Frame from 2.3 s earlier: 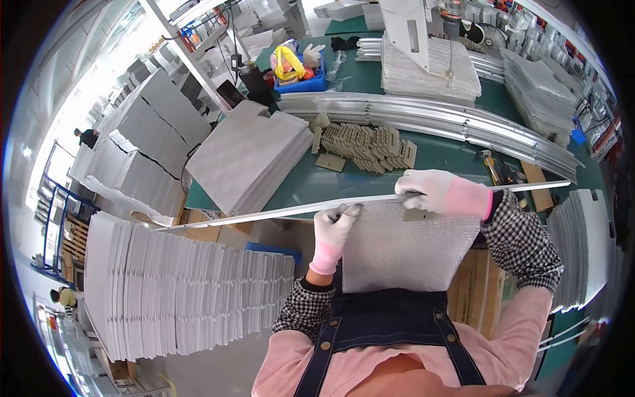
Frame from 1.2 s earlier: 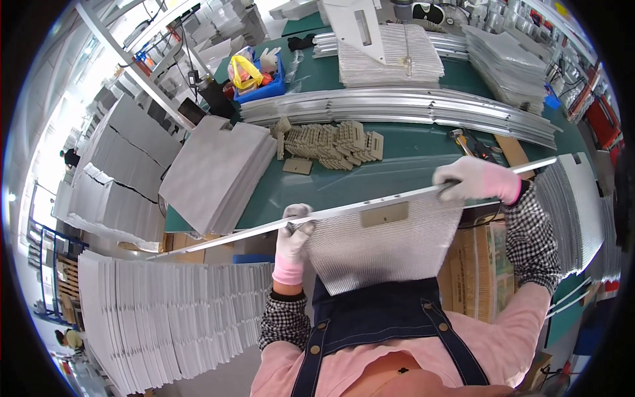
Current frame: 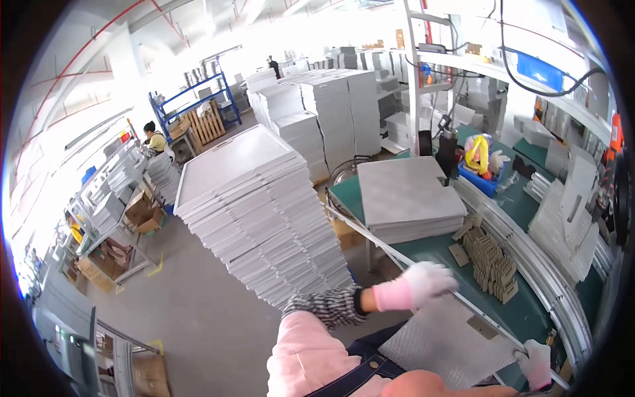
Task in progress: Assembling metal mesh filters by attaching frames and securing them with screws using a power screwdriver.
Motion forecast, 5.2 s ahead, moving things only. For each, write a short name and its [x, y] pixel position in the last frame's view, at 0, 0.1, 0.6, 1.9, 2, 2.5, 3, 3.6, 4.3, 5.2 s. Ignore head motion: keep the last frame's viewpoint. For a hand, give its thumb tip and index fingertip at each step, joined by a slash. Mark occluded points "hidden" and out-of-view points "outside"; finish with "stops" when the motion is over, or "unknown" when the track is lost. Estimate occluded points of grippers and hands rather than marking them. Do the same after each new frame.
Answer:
metal mesh filter sheet: [449, 342] [449, 345] [454, 348] [525, 302] [522, 304] [484, 342] [468, 356] [573, 300] [467, 331] [444, 335]
aluminium frame strip: [476, 311] [485, 318] [492, 318] [600, 268] [600, 271] [541, 303] [523, 329] hidden [437, 282] [383, 297]
left hand: [434, 304]/[439, 295] [458, 314]/[464, 300] [459, 305]/[456, 294] [539, 229]/[534, 225] [525, 244]/[521, 242] [423, 320]/[422, 317] [392, 341]/[403, 327] [453, 294]/[465, 271] [429, 336]/[437, 329] [484, 299]/[484, 294]
right hand: [515, 356]/[525, 355] [517, 358]/[525, 354] [522, 360]/[531, 350] [528, 386]/[536, 374] [528, 385]/[533, 372] [497, 394]/[496, 386] outside unknown

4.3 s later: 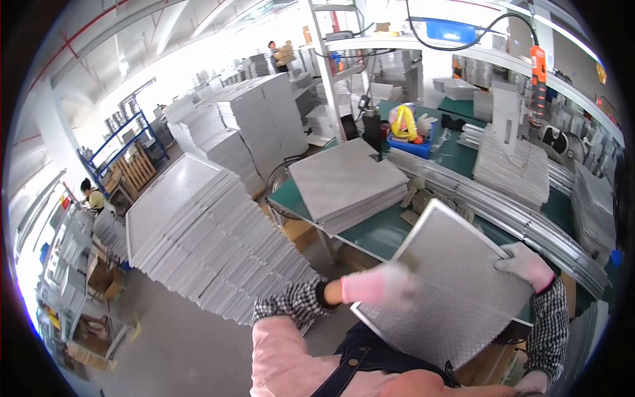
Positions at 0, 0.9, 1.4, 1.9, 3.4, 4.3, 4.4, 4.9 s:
metal mesh filter sheet: [449, 286] [427, 298] [441, 309] [439, 309] [424, 278] [452, 300] [450, 298] [446, 296]
aluminium frame strip: [399, 253] [352, 286] [372, 290] [367, 296] [442, 334] [444, 351] [443, 349] [437, 345]
left hand: [413, 305]/[418, 295] [452, 253]/[450, 248] [485, 274]/[477, 269] [489, 272]/[487, 266] [415, 203]/[412, 204] [407, 232]/[405, 210] [442, 224]/[451, 199] [471, 251]/[471, 239]
right hand: [496, 267]/[495, 261] [474, 257]/[477, 260] [503, 276]/[501, 291] [491, 289]/[499, 281] [465, 335]/[473, 321] [508, 266]/[507, 263] [495, 257]/[494, 256] [483, 254]/[485, 253]

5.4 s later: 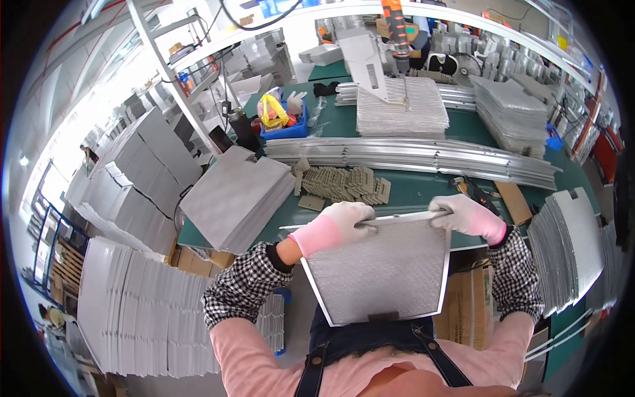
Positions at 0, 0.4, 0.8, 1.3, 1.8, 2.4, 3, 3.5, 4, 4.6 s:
metal mesh filter sheet: [382, 270] [390, 271] [391, 272] [390, 276] [392, 280] [374, 273] [371, 261] [315, 199] [303, 187] [296, 192]
aluminium frame strip: [385, 321] [384, 321] [383, 318] [378, 318] [375, 319] [380, 318] [344, 309] [252, 200] [250, 191] [242, 199]
small hammer: [463, 189] [463, 189] [463, 189] [463, 189] [463, 189] [463, 189] [465, 188] [466, 188] [418, 131] [389, 139]
left hand: [371, 232]/[369, 220] [354, 235]/[350, 224] [359, 232]/[357, 222] [372, 237]/[348, 198] [355, 266]/[362, 247] [324, 232]/[316, 218] [325, 198]/[326, 195] [392, 177]/[385, 162] [387, 166]/[378, 142] [387, 160]/[371, 149]
right hand: [433, 225]/[435, 218] [459, 232]/[462, 226] [383, 233]/[384, 222] [385, 242]/[380, 232] [398, 257]/[375, 248] [345, 235]/[337, 215] [373, 221]/[358, 187] [460, 189]/[463, 191] [425, 143]/[421, 132] [405, 138]/[403, 121]

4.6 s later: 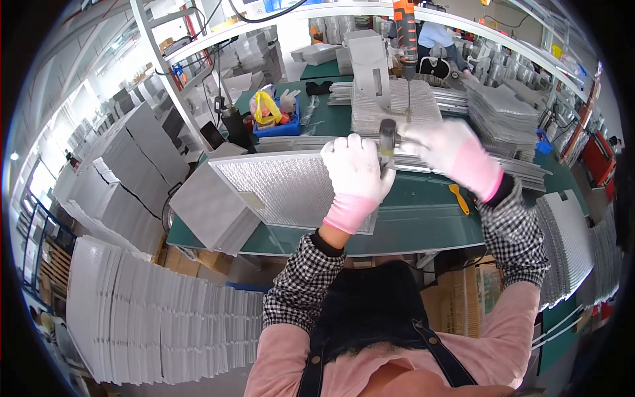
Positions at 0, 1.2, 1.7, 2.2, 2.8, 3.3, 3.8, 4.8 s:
metal mesh filter sheet: [296, 191] [319, 186] [311, 185] [314, 183] [303, 188] [296, 269] [361, 277] [371, 272]
aluminium frame strip: [239, 197] [266, 181] [255, 183] [260, 178] [252, 186] [247, 231] [367, 257] [380, 239]
small hammer: [393, 139] [451, 201] stops
orange power screwdriver with grey screw feeder: [384, 56] [392, 52] [383, 42] [370, 67] [369, 59] [438, 102] [381, 141] [357, 174]
left hand: [387, 160]/[372, 149] [402, 179]/[394, 166] [402, 161]/[394, 146] [400, 166]/[394, 152] [403, 165]/[392, 156] [201, 251]/[208, 241] [290, 246]/[294, 245] [359, 246]/[358, 234]
right hand: [408, 139]/[406, 122] [389, 25]/[391, 19] outside [392, 12]/[373, 17] [394, 44]/[372, 13] [475, 29]/[448, 16] [434, 47]/[404, 47] [367, 119]/[355, 117]

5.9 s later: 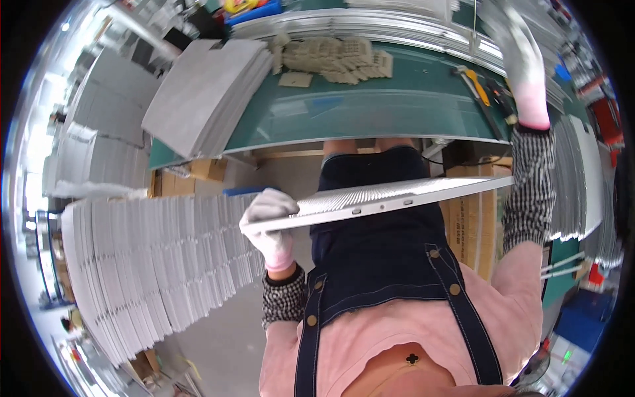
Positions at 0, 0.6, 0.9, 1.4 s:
metal mesh filter sheet: [377, 195] [410, 129] [426, 129] [444, 170]
aluminium frame strip: [381, 207] [356, 128] [369, 129] [415, 214]
left hand: [272, 234]/[284, 214] [220, 224]/[252, 206] [235, 232]/[269, 208] [284, 254]/[300, 227]
right hand: [512, 32]/[500, 12] [455, 113]/[457, 94] [485, 112]/[479, 99] [485, 108]/[474, 105]

